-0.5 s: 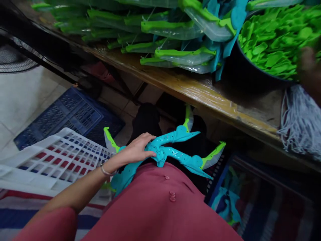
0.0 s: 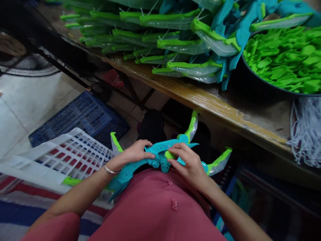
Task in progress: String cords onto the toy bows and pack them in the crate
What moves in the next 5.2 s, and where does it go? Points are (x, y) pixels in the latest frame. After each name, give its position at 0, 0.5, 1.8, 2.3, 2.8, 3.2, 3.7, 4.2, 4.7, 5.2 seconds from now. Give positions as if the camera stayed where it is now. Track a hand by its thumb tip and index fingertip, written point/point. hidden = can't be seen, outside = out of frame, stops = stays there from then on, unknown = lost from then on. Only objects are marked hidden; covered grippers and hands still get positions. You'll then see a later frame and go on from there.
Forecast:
teal and green toy bow: (158, 151) (167, 150) (167, 155) (168, 157) (168, 158) (167, 159) (167, 157) stops
small green plastic cap: (170, 155) (171, 155) (168, 162) (169, 163) (168, 164) (167, 165) (167, 163) (166, 160) (168, 159) (169, 159)
left hand: (156, 156)/(154, 149) (174, 149)/(171, 148) (170, 162)/(170, 154) (173, 166)/(171, 156) (171, 166)/(170, 156) (170, 166)/(168, 157) (168, 162)/(167, 155) (169, 158)/(166, 154) (171, 154)/(168, 151) (172, 155)/(169, 152)
right hand: (170, 157)/(168, 151) (169, 158)/(171, 159) (164, 165)/(164, 165) (166, 169)/(165, 166) (165, 169)/(164, 167) (164, 169)/(163, 168) (163, 166)/(163, 168) (162, 161)/(163, 168) (167, 163)/(168, 155) (170, 162)/(170, 162)

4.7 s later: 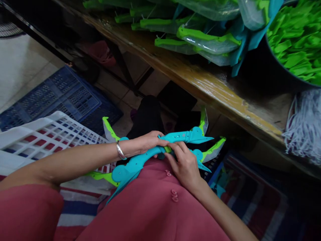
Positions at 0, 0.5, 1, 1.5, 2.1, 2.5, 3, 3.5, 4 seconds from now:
teal and green toy bow: (164, 144) (164, 145) (164, 145) (166, 144) (165, 147) (164, 147) (162, 147) (163, 153) (164, 168)
small green plastic cap: (168, 149) (168, 148) (166, 149) (167, 150) (164, 154) (163, 155) (162, 153) (163, 154) (164, 166)
left hand: (170, 144)/(167, 140) (172, 145)/(168, 142) (170, 145)/(166, 141) (173, 146)/(167, 141) (167, 151)/(163, 145) (165, 153)/(162, 147) (167, 151)/(163, 146) (167, 147)/(166, 150) (173, 160)/(170, 165)
right hand: (167, 153)/(168, 145) (169, 151)/(170, 152) (168, 152)/(168, 151) (166, 151)/(162, 151) (161, 155)/(161, 157) (160, 157)/(157, 158) (159, 154)/(156, 159) (171, 163)/(166, 154) (172, 171)/(166, 166)

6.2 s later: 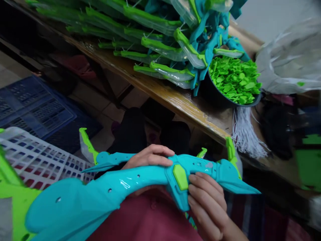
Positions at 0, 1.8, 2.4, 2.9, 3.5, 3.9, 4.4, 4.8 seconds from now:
teal and green toy bow: (177, 175) (155, 145) (158, 154) (157, 155) (157, 160) (156, 159) (150, 163) (147, 161)
small green plastic cap: (180, 177) hidden hidden hidden hidden hidden (151, 163) (146, 162)
small green plastic cap: hidden (188, 114) (161, 156) (158, 158) (157, 164) (158, 165) hidden hidden
left hand: (166, 185)/(172, 164) (155, 150)/(155, 146) (161, 161)/(161, 156) (160, 161)/(159, 154) (160, 166)/(159, 158) (156, 154)/(159, 155) (146, 155)/(148, 144) (148, 153)/(151, 141)
right hand: (190, 200)/(186, 204) (181, 126)/(182, 119) (164, 152)/(162, 152) (159, 156)/(162, 144) (157, 162)/(159, 157) (156, 167)/(161, 157) (227, 130)/(228, 133) (238, 136)/(236, 137)

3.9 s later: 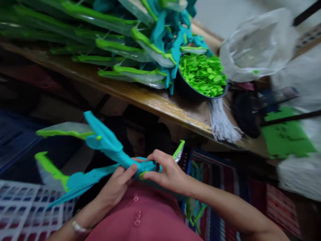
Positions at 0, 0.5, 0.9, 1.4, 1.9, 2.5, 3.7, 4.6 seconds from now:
teal and green toy bow: (140, 169) (135, 175) (132, 172) (153, 175) (149, 180) (144, 178) (106, 166) (104, 166)
small green plastic cap: hidden (136, 174) (131, 174) (153, 179) (149, 184) (145, 183) (105, 169) (103, 168)
white cord: hidden hidden (216, 123) (198, 128) (154, 139) (181, 141) (177, 132) (175, 135)
left hand: (140, 163)/(145, 163) (129, 167)/(131, 154) (132, 163)/(134, 150) (151, 169)/(158, 156) (149, 174)/(160, 161) (144, 174)/(152, 160) (92, 164)/(102, 147) (92, 163)/(100, 145)
right hand: (141, 178)/(145, 166) (207, 123)/(208, 125) (217, 126)/(215, 127) (189, 152)/(190, 157) (163, 145)/(156, 149) (221, 109)/(210, 106) (179, 136)/(176, 131) (177, 136)/(176, 136)

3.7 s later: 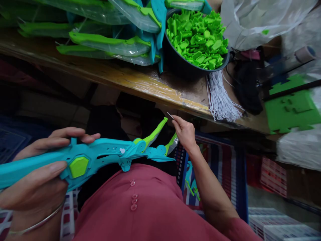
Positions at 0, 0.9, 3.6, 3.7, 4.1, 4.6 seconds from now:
teal and green toy bow: (80, 164) (79, 164) (88, 191) (86, 192) (74, 207) (7, 217)
white cord: (171, 116) (169, 119) hidden (95, 134) outside hidden

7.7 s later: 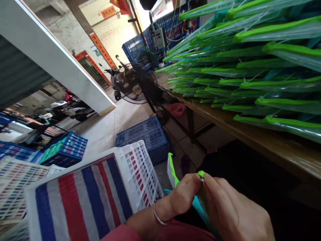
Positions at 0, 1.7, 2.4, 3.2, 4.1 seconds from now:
teal and green toy bow: hidden (225, 224) outside (245, 238) outside
white cord: (202, 179) (228, 184) (233, 188) (233, 192) (238, 200)
right hand: (209, 195)/(202, 175) (234, 188)/(229, 191) (240, 191)/(235, 197) (244, 197)/(236, 195) (248, 198)/(246, 203)

